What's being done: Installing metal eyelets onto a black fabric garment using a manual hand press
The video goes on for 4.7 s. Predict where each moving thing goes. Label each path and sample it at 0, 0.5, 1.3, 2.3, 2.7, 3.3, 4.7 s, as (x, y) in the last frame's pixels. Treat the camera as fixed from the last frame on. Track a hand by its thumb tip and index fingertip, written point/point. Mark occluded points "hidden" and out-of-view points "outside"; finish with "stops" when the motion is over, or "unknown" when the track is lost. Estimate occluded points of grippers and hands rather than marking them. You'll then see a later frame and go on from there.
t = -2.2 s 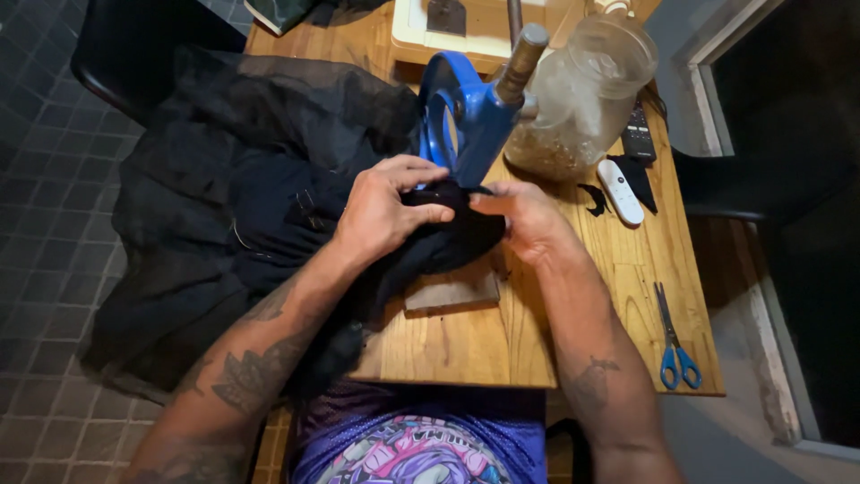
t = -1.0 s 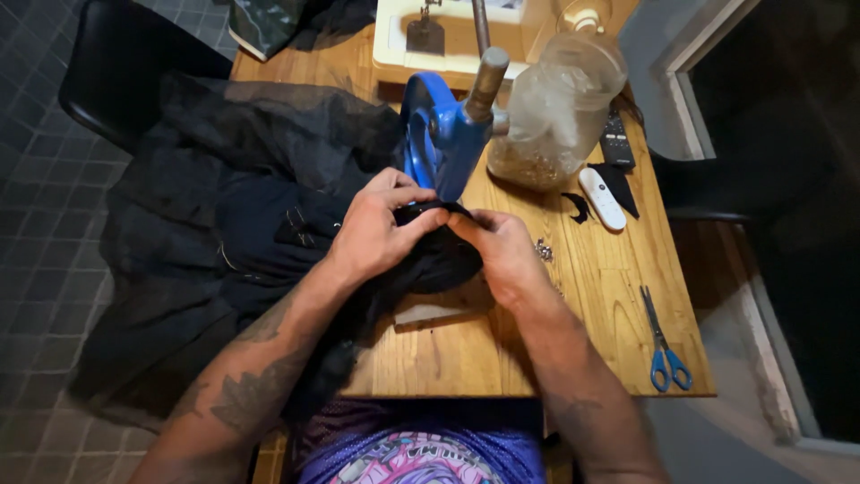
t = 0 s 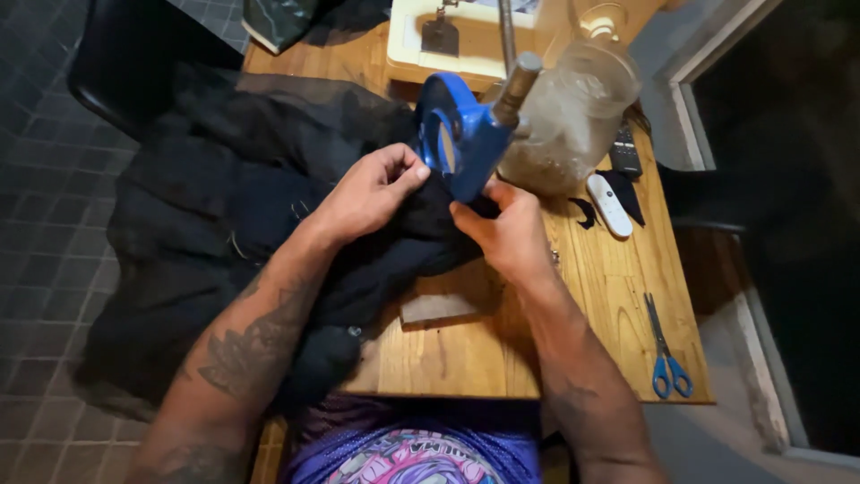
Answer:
black dress with tulle skirt and eyelets: (262, 226) (255, 224) (256, 226) (256, 227) (257, 225) (265, 240) (270, 243)
left hand: (426, 171)/(423, 177) (424, 163)/(429, 161) (457, 200)/(446, 202) (436, 234)/(430, 220) (420, 219)/(413, 200) (382, 289)/(399, 261) (425, 360)/(417, 384)
right hand: (445, 207)/(457, 200) (447, 209)/(476, 213) (444, 210)/(442, 193) (444, 201)/(455, 202) (461, 206)/(468, 210) (434, 301)/(447, 287) (436, 373)/(440, 367)

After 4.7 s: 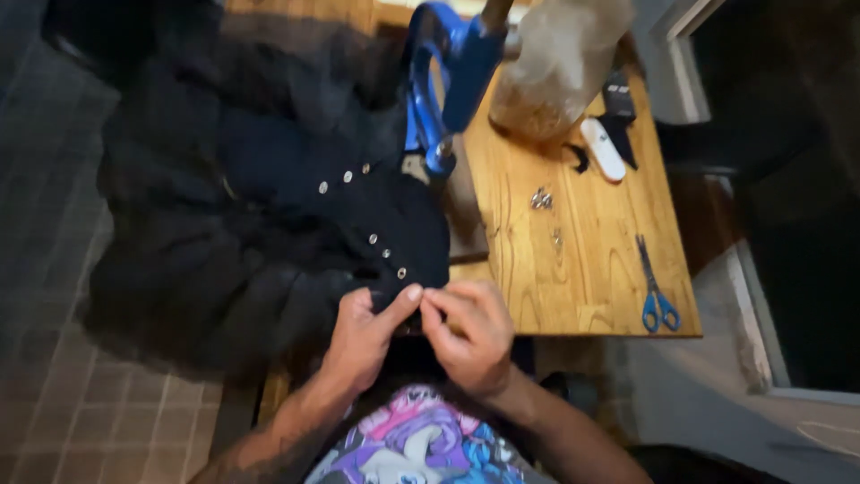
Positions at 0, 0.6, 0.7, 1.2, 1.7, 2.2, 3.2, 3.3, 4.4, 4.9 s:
left hand: (418, 294)/(410, 317) (417, 304)/(422, 310) (417, 301)/(419, 302) (421, 317)/(421, 313) (423, 317)/(424, 314) (419, 305)/(426, 301) (416, 309)/(422, 304) (414, 309)/(412, 322) (425, 305)/(406, 332) (426, 303)/(426, 302)
right hand: (427, 300)/(431, 294) (427, 310)/(428, 311) (429, 313)/(434, 316) (423, 311)/(426, 315) (424, 318)/(425, 313) (417, 317)/(432, 299) (426, 302)/(431, 289) (425, 304)/(429, 294) (438, 294)/(446, 294) (440, 292)/(442, 294)

